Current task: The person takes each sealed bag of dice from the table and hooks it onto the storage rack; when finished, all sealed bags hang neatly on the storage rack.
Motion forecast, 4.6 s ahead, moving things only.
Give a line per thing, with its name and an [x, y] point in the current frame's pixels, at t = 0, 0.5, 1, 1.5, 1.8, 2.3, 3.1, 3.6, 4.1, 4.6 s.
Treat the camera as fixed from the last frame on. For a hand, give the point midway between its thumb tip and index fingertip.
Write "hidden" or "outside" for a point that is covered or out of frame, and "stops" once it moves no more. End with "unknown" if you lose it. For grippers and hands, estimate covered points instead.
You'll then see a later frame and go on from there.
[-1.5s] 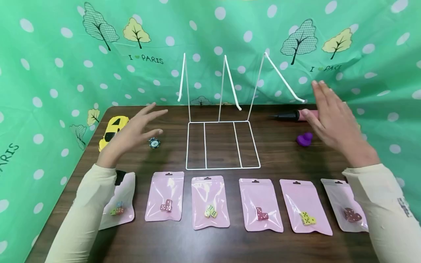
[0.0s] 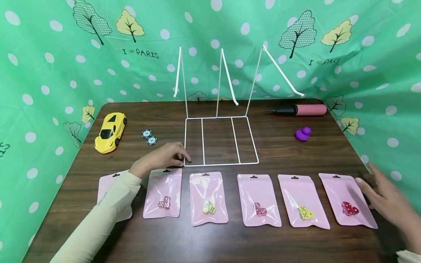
pink bag of red dice: [347, 201] [341, 204] [342, 202] [350, 191] [352, 177] [313, 161] [299, 126] [291, 121] [277, 100] [266, 83]
right hand: [373, 171] [364, 187] [357, 190] [369, 182] [372, 168] [340, 156] [324, 115] [314, 108] [297, 87] [285, 70]

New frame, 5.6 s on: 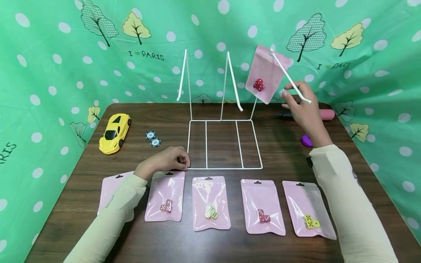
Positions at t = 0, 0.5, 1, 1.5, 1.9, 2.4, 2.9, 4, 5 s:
right hand: [291, 89] [336, 88] [375, 128] [358, 174] [348, 194] [339, 199] [334, 200] [333, 203] [330, 200]

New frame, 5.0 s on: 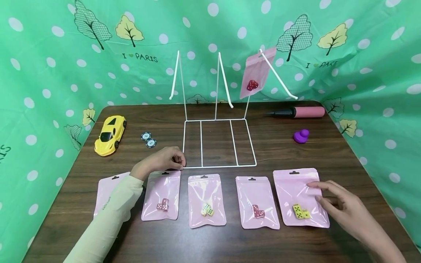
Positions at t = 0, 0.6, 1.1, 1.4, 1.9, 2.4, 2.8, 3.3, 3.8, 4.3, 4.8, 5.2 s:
pink bag of yellow dice: [301, 198] [289, 184] [295, 149] [293, 134] [287, 125] [274, 107] [266, 93] [261, 87] stops
right hand: [320, 193] [313, 179] [324, 144] [322, 130] [311, 119] [299, 99] [290, 84] [285, 83] [281, 110] [307, 110] [344, 146] [327, 170]

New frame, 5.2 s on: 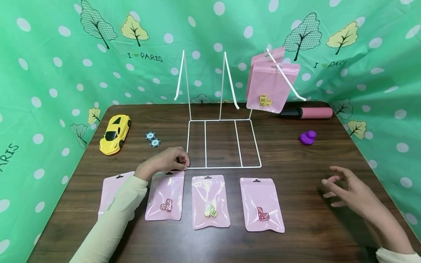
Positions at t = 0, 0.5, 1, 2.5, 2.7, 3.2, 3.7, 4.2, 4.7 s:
pink bag of red dice: [262, 205] [262, 205] [262, 205] [262, 200] [257, 197] [243, 178] [241, 149] [239, 138] [232, 116]
right hand: [336, 173] [306, 195] [286, 196] [279, 199] [275, 197] [271, 181] [269, 149] [264, 136] [256, 110]

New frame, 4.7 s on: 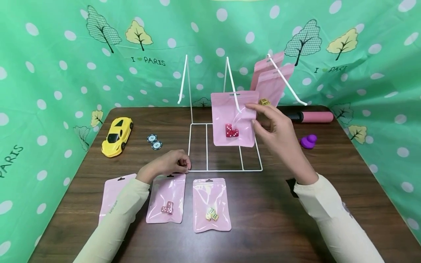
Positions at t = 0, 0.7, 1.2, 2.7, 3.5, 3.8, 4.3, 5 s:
pink bag of red dice: [234, 119] [229, 96] [231, 92] stops
pink bag of multicolored dice: [115, 199] [115, 199] [115, 199] [115, 199] [115, 199] [119, 202] [121, 202] [125, 192]
left hand: [194, 171] [194, 171] [195, 171] [141, 204] [109, 204] [113, 200] [121, 206] [115, 194]
right hand: [257, 113] [250, 89] [267, 95] [268, 167] stops

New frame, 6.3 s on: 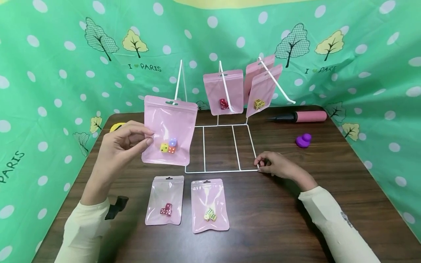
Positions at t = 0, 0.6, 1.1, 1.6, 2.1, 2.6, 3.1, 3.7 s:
pink bag of multicolored dice: [169, 131] [177, 123] [181, 99] [183, 91] stops
left hand: [156, 139] [169, 129] [176, 106] [179, 97] [170, 99] [175, 136] [162, 196] [155, 193]

